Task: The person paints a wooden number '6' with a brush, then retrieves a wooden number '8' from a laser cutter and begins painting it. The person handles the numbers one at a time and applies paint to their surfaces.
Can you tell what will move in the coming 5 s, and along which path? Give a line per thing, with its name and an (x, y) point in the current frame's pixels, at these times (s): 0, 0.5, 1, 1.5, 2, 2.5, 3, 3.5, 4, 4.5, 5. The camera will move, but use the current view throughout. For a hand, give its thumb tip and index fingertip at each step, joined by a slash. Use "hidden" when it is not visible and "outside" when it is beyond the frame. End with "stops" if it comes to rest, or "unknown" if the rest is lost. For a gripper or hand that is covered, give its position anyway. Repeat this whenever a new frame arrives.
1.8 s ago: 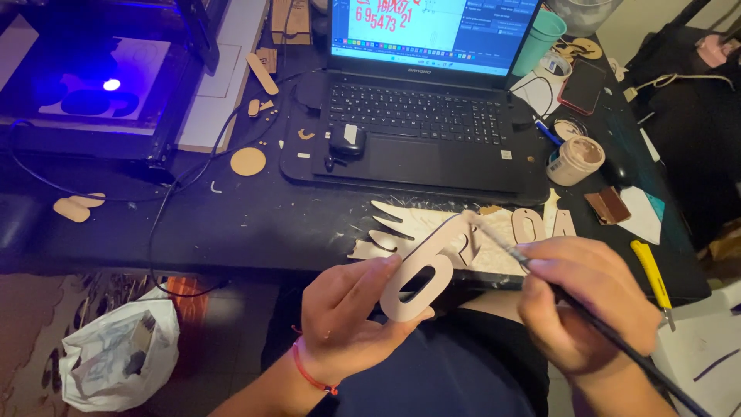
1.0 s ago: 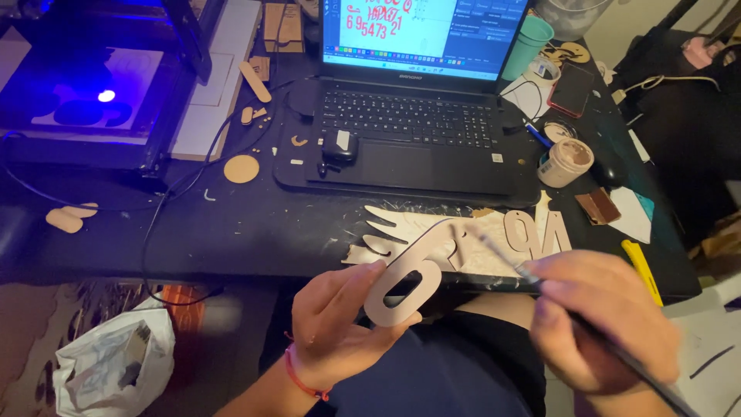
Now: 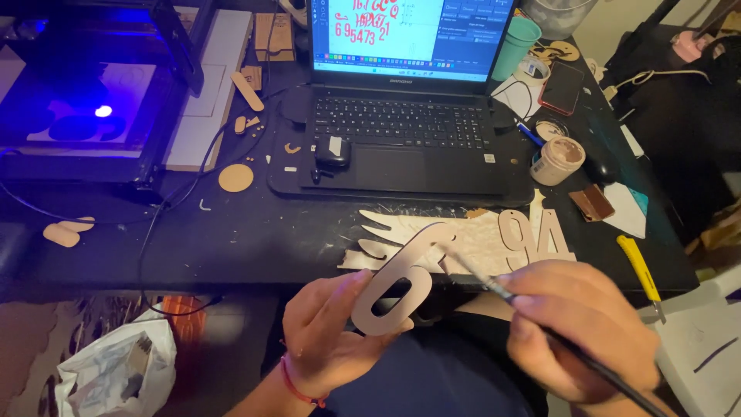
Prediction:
black-handled paintbrush: (556, 337) (571, 316) (575, 319) (572, 325) (584, 327) (588, 329) (594, 333) (590, 329) (574, 342) (592, 317) (603, 311)
right hand: (513, 317)/(516, 302) (526, 291)/(527, 283) (530, 297)/(531, 285) (535, 303)/(536, 292) (538, 294)/(535, 294) (543, 315)/(539, 308) (549, 314)/(545, 312) (543, 309)/(546, 301) (529, 322)/(530, 320) (553, 297)/(552, 293) (561, 293)/(563, 288)

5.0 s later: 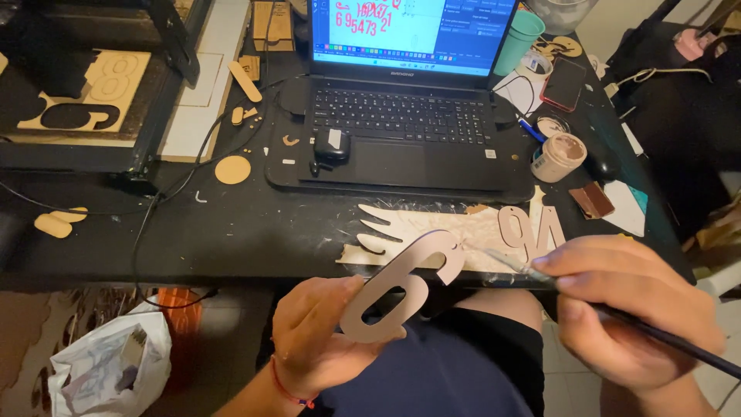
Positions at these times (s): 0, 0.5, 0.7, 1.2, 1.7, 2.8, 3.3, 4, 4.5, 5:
wooden number 6: (398, 283) (400, 286) (405, 290) (401, 295) (407, 300) (396, 275) (396, 271) (392, 268) (393, 266) (382, 259)
black-handled paintbrush: (604, 309) (600, 319) (608, 303) (602, 322) (615, 294) (490, 356) (503, 346) (448, 363) (464, 362) (431, 373)
left hand: (404, 321)/(356, 285) (404, 321)/(357, 288) (405, 333)/(364, 294) (398, 340)/(357, 287) (401, 351)/(363, 294) (403, 323)/(355, 275) (404, 316)/(354, 273) (406, 311)/(350, 270) (397, 302)/(352, 267) (390, 303)/(348, 265)
right hand: (562, 290)/(564, 286) (567, 302)/(564, 304) (579, 292)/(576, 281) (582, 319)/(578, 310) (588, 291)/(587, 280) (463, 351)/(464, 329) (472, 328)/(469, 309) (431, 361)/(428, 340) (438, 352)/(436, 336) (418, 366)/(410, 351)

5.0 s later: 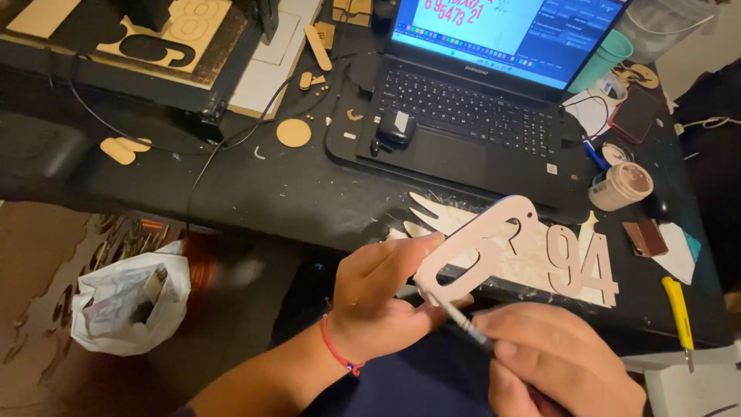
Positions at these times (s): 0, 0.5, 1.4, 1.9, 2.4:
wooden number 6: (472, 247) (467, 248) (478, 256) (451, 233) (529, 241)
black-handled paintbrush: (515, 368) (541, 363) (563, 349) (667, 389) (720, 408)
left hand: (470, 292)/(438, 245) (464, 290)/(433, 244) (463, 292)/(442, 251) (443, 274)/(420, 227) (529, 273)/(513, 235)
right hand: (499, 359)/(495, 342) (517, 359)/(507, 344) (540, 350)/(526, 334) unknown

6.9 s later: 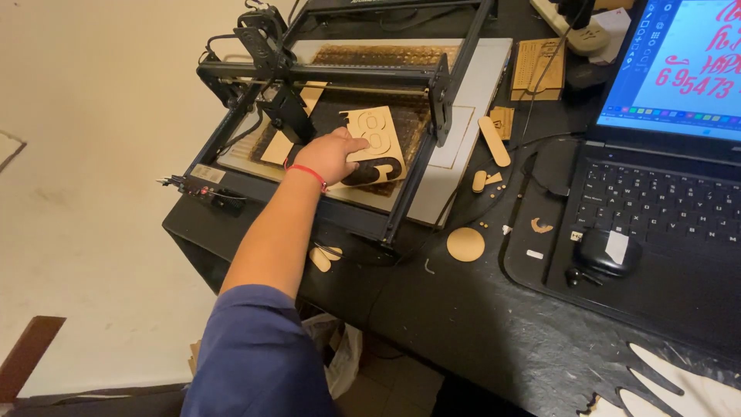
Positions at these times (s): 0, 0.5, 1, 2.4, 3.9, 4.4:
black-handled paintbrush: hidden hidden hidden outside (559, 282) (656, 270)
wooden sheet with number cutouts: (373, 148) (358, 141) (414, 261) (518, 383) (470, 240) (525, 217)
wooden number 8: (374, 131) (362, 122) (417, 225) (526, 357) (464, 245) (460, 295)
small oval wooden insert: (372, 120) (359, 113) (421, 196) (517, 325) hidden (467, 273)
small oval wooden insert: (375, 140) (363, 132) (413, 250) (539, 395) (471, 267) hidden
left hand: (354, 166)/(367, 147) (332, 162)/(350, 138) (371, 298)/(369, 243) (481, 331)/(497, 305) (454, 222)/(441, 207) (455, 274)/(446, 287)

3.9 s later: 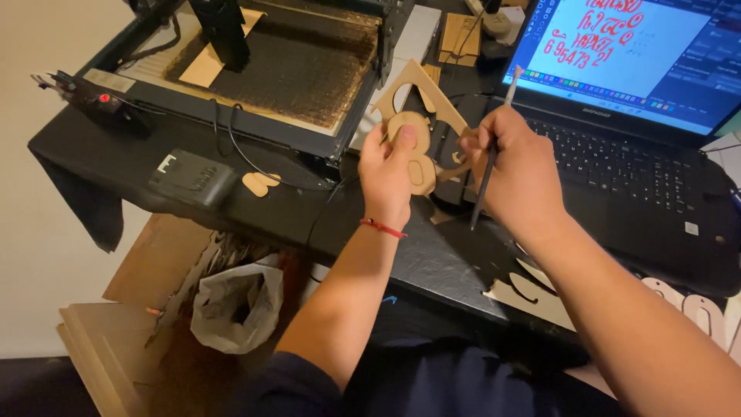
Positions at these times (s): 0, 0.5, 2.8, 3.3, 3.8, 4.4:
black-handled paintbrush: (494, 151) (558, 128) hidden hidden hidden (511, 286)
wooden sheet with number cutouts: (431, 122) (476, 97) hidden hidden hidden hidden
wooden number 8: (411, 154) (405, 198) (424, 233) (424, 233) (433, 241) (429, 255)
small oval wooden insert: hidden (412, 180) (437, 225) (437, 225) (446, 236) (444, 252)
small oval wooden insert: (416, 173) hidden (410, 240) (410, 240) (416, 246) (414, 252)
left hand: (409, 126)/(392, 123) (403, 178)/(395, 189) (378, 229)/(378, 222) (424, 143)/(424, 137) (424, 261)/(428, 224) (423, 282)/(424, 256)
right hand: (468, 143)/(482, 151) (527, 109)/(543, 119) unknown

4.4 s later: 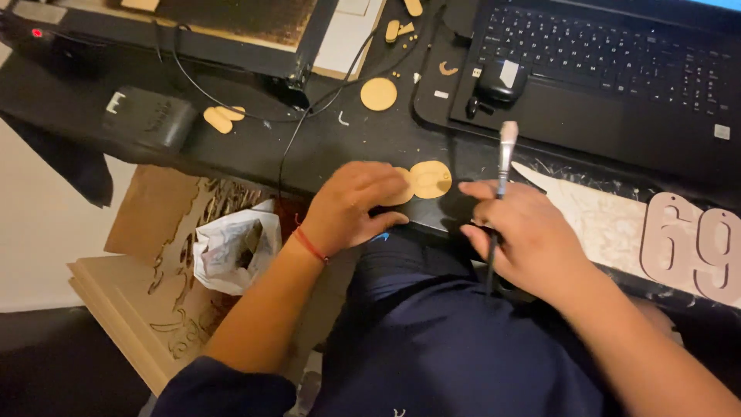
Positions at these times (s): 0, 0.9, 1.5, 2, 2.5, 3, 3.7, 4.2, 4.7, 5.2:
black-handled paintbrush: (499, 208) (449, 205) (420, 210) (626, 228) (651, 258) (586, 234) (503, 83) (527, 88) (575, 187) (581, 225)
wooden number 8: (412, 183) (413, 188) (404, 195) (412, 177) (420, 156) (386, 167) (383, 173) (385, 173) (418, 191) (434, 225)
left hand: (406, 213)/(405, 184) (398, 216)/(376, 185) (402, 219)/(384, 175) (399, 208)/(384, 163) (407, 192)/(379, 171) (377, 196)/(360, 157) (376, 199)/(355, 166) (377, 199)/(354, 168) (392, 225)/(362, 194) (438, 255)/(431, 252)
right hand: (464, 227)/(481, 227) (420, 222)/(444, 212) (399, 223)/(413, 216) (562, 222)/(602, 234) (584, 258)/(625, 274) (536, 243)/(555, 251) (449, 113)/(439, 97) (466, 98)/(453, 95) (562, 219)/(534, 206) (577, 233)/(576, 237)

